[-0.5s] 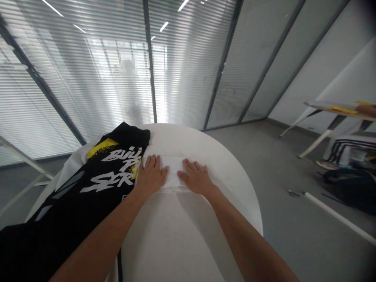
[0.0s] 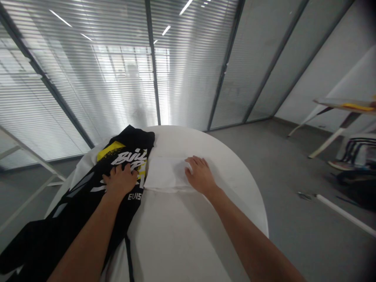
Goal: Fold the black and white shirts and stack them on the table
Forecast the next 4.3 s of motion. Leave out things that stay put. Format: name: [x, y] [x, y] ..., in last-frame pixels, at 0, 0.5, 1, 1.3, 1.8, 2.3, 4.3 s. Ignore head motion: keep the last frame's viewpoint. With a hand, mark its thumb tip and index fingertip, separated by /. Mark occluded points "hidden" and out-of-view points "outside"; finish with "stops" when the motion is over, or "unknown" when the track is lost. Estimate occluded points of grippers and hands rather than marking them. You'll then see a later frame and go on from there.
folded white shirt: [173, 173] [167, 177] [210, 178] [229, 174] [232, 169] stops
black shirt with white and yellow print: [119, 186] [114, 188] [115, 188] [115, 188] [115, 188] [115, 188] [131, 206]
left hand: [134, 171]/[130, 165] [133, 171]/[128, 168] [133, 171]/[128, 169] [133, 170]/[128, 168] [133, 170]/[128, 168] [134, 170]/[128, 167] [174, 166]/[174, 155]
right hand: [188, 168]/[185, 162] [151, 183]/[149, 168] [191, 169]/[196, 158] [210, 158]/[217, 152] [200, 161]/[201, 151] [176, 178]/[179, 165] [181, 176]/[181, 168]

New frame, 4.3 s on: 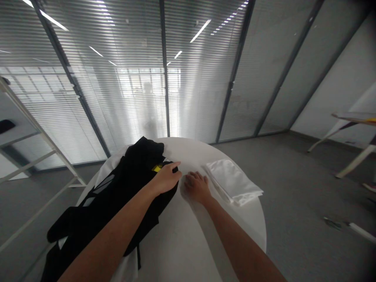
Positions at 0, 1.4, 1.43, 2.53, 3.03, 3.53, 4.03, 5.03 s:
black shirt with white and yellow print: [144, 200] [172, 211] [173, 212] [174, 202] [171, 202] [162, 202] [164, 201] [165, 194]
left hand: [179, 171]/[180, 163] [171, 178]/[174, 177] [166, 175]/[169, 173] [145, 164]/[145, 161] [142, 160]/[139, 160] [118, 163]/[113, 163] [152, 153]/[151, 151] [150, 154]/[148, 148]
right hand: [186, 182]/[186, 176] [209, 164]/[209, 167] [204, 165]/[204, 166] unknown

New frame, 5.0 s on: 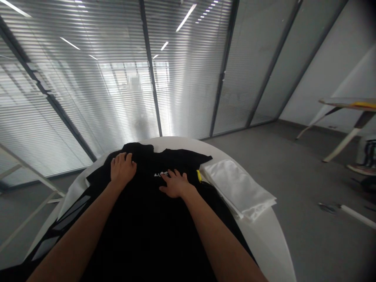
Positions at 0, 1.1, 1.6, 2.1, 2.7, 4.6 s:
black shirt with white and yellow print: [156, 215] [155, 216] [151, 219] [150, 221] stops
left hand: [134, 162]/[131, 154] [141, 171]/[139, 162] [115, 161]/[114, 163] [102, 181]/[93, 184] [94, 170]/[89, 166] [123, 167]/[117, 156]
right hand: [159, 188]/[162, 174] [167, 167]/[169, 160] [158, 177]/[162, 168] unknown

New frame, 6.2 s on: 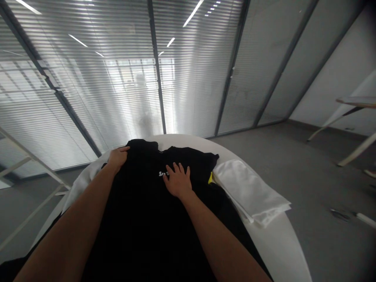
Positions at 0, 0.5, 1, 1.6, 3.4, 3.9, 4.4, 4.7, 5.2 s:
black shirt with white and yellow print: [156, 213] [154, 211] [153, 210] [155, 215] [171, 218] stops
right hand: [164, 174]/[167, 165] [161, 175]/[162, 168] [161, 173]/[163, 165] [162, 174]/[162, 169] [203, 164]/[204, 163] [211, 156]/[210, 146] [212, 156]/[210, 150] [194, 160]/[186, 151] [185, 170]/[186, 162]

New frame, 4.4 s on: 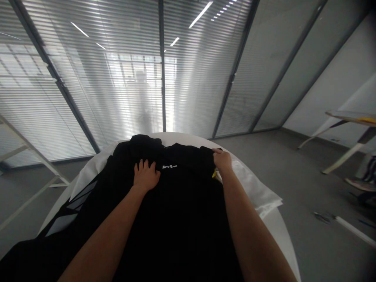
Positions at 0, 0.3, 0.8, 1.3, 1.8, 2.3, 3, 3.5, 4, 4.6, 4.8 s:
black shirt with white and yellow print: [173, 211] [173, 211] [173, 210] [173, 210] [173, 207] [174, 203] [176, 203] [176, 203] [173, 203] [171, 203] [163, 200]
left hand: [157, 171]/[154, 162] [157, 171]/[154, 162] [157, 171]/[154, 162] [157, 171]/[154, 162] [156, 171]/[154, 162] [156, 169]/[154, 161] [157, 169]/[156, 161] [157, 169]/[157, 161] [157, 169]/[157, 162] [144, 154]/[149, 153] [125, 149]/[133, 148]
right hand: [215, 155]/[212, 149] [199, 157]/[192, 148] [189, 166]/[189, 160] [192, 158]/[192, 154] [198, 156]/[201, 154] [192, 148]/[192, 149] [199, 155]/[200, 157] [200, 154]/[201, 158] [194, 156]/[191, 150] [187, 149]/[187, 140] [164, 145]/[164, 133]

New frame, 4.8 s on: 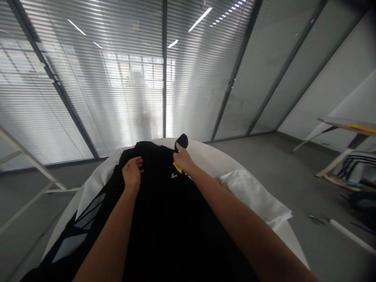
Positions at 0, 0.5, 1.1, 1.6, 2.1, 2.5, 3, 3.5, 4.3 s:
black shirt with white and yellow print: [175, 215] [166, 219] [169, 220] [164, 222] [166, 228] [167, 239] [169, 253] [170, 247] [195, 226]
left hand: [134, 161]/[141, 158] [142, 165]/[141, 161] [150, 171]/[147, 165] [147, 171]/[147, 162] [148, 175]/[140, 172] [153, 197]/[142, 188] [158, 206]/[159, 189] [149, 207]/[144, 185] [178, 192]/[179, 184]
right hand: [174, 155]/[173, 143] [163, 178]/[156, 174] [183, 205]/[177, 196] [169, 234]/[164, 221] [189, 242]/[185, 222] outside/[193, 231] [198, 234]/[186, 219] [193, 227]/[189, 223] [221, 198]/[215, 193]

